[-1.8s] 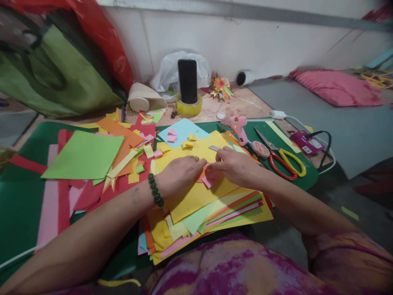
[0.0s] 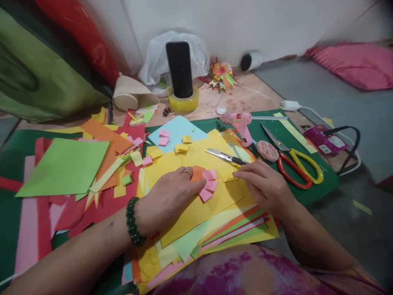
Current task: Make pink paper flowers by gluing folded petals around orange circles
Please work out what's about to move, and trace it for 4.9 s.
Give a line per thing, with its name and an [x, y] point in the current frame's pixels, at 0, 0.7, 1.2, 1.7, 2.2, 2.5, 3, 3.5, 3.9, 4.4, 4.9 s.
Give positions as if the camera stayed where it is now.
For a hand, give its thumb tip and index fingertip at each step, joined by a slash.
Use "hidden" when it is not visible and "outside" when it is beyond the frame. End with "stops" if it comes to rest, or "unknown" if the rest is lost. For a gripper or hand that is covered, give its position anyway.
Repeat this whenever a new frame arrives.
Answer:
orange paper circle with pink petals: [203, 180] [201, 181] [201, 183] [200, 184] [199, 185] [200, 184] [198, 190] [200, 174] [193, 175] [191, 175] [195, 179]
left hand: [184, 192]/[199, 188] [186, 187]/[204, 184] [182, 187]/[192, 182] [181, 188]/[192, 183] [181, 188]/[193, 182] [185, 184]/[190, 184] [202, 186]/[178, 194] [191, 170]/[195, 154] [180, 166]/[188, 150] [92, 174]/[117, 167] [185, 182]/[188, 186]
right hand: [246, 177]/[230, 177] [234, 175]/[219, 176] [225, 171]/[213, 172] [212, 180]/[206, 186] [215, 174]/[206, 176] [232, 171]/[220, 167] [216, 183]/[217, 175] [252, 170]/[235, 158] [212, 179]/[208, 177] [209, 187]/[206, 187] [244, 153]/[243, 156]

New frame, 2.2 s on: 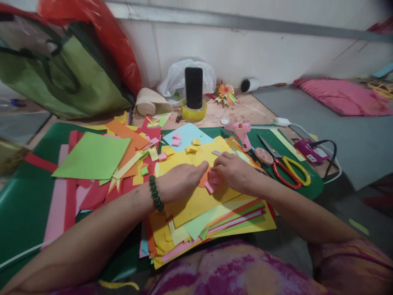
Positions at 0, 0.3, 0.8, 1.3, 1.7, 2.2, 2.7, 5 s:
pink hot glue gun: [241, 131] [241, 131] [241, 131] [241, 131] [241, 131] [241, 131] [241, 131] [238, 162]
orange paper circle with pink petals: [207, 179] [208, 178] [208, 180] [207, 170] [202, 171] [199, 170] [203, 173] [203, 173]
left hand: [192, 179]/[202, 176] [195, 177]/[199, 177] [212, 175]/[190, 183] [200, 165]/[204, 153] [191, 162]/[198, 149] [153, 145]/[169, 141] [195, 175]/[197, 180] [193, 179]/[197, 184]
right hand: [220, 171]/[212, 173] [236, 166]/[226, 162] [221, 179]/[222, 173] [252, 168]/[237, 158] [217, 175]/[214, 174] [215, 182]/[212, 182] [246, 152]/[244, 156] [228, 173]/[234, 174]

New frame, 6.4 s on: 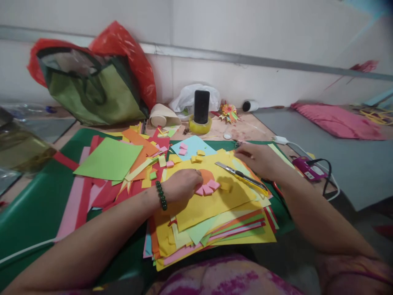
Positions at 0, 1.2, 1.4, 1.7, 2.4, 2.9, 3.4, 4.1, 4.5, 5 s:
pink hot glue gun: [243, 147] [252, 151] stops
folded pink paper petal: [184, 147] [183, 143] [195, 133] [215, 173] [211, 178] [211, 179] [214, 176] stops
left hand: [195, 188]/[196, 193] [202, 191]/[211, 189] [202, 190]/[216, 190] [198, 189]/[202, 191] [195, 188]/[199, 191] [193, 188]/[196, 192] [198, 187]/[211, 182] [198, 187]/[210, 186] [198, 183]/[202, 185] [199, 181]/[201, 186]
right hand: [236, 154]/[235, 157] [187, 145]/[182, 145] [202, 140]/[195, 136] [216, 171]/[215, 171] [212, 174]/[211, 176] [212, 175]/[211, 177] [216, 170]/[213, 173] [215, 178]/[213, 180] [219, 178]/[212, 180] [216, 181]/[217, 185]

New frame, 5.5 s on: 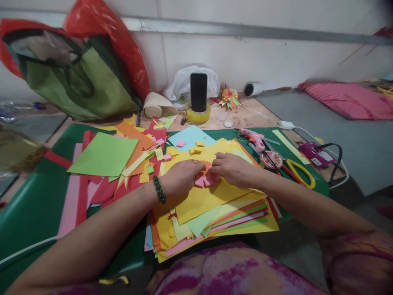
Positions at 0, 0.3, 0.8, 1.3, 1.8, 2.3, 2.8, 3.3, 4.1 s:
pink hot glue gun: [254, 138] [254, 138] [254, 138] [254, 138] [254, 138] [259, 137] [267, 137] [278, 136] [232, 166]
folded yellow paper petal: [225, 180] [225, 180] [225, 180] [228, 187] [266, 124] [199, 144] stops
left hand: [196, 174]/[199, 178] [193, 176]/[200, 176] [193, 170]/[199, 168] [198, 173]/[197, 177] [194, 176]/[194, 180] [197, 184]/[195, 179] [191, 176]/[194, 181] [196, 178]/[194, 184] [194, 181]/[197, 184]
right hand: [217, 172]/[214, 176] [221, 155]/[220, 158] [213, 164]/[211, 162] [224, 189]/[227, 181] [259, 135]/[267, 134] [221, 126]/[220, 123] unknown

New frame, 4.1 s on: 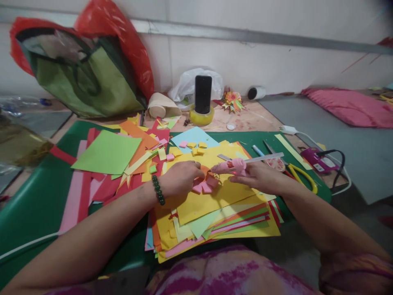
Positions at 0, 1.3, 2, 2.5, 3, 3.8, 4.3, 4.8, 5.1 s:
pink hot glue gun: [236, 168] [251, 160] [246, 137] stops
folded pink paper petal: [183, 144] [183, 144] [183, 144] [183, 141] [200, 136] [215, 172] [214, 174] [212, 176] [212, 177]
left hand: [197, 182]/[199, 185] [201, 185]/[199, 185] [195, 184]/[197, 186] [203, 188]/[209, 185] [203, 184]/[212, 186] [197, 183]/[205, 180] [198, 183]/[202, 184] [195, 181]/[203, 177] [196, 178]/[200, 176]
right hand: [228, 179]/[233, 184] [243, 177]/[229, 166] [244, 149]/[256, 155] [184, 147]/[182, 141] [201, 137]/[197, 135] [218, 171]/[212, 172] [215, 172]/[212, 173] [220, 170]/[211, 172] [218, 175]/[209, 178]

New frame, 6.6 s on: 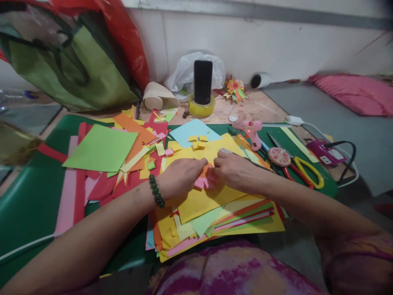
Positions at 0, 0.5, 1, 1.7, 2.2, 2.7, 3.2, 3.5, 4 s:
left hand: [193, 177]/[200, 172] [192, 177]/[200, 172] [195, 171]/[201, 166] [197, 174]/[201, 176] [193, 175]/[199, 183] [196, 176]/[197, 183] stops
right hand: [216, 174]/[218, 176] [218, 173]/[218, 175] [221, 169]/[220, 175] [233, 171]/[219, 165] [238, 177]/[222, 171] [231, 171]/[211, 171] [225, 170]/[213, 171] [222, 172]/[213, 172] [219, 173]/[213, 175]

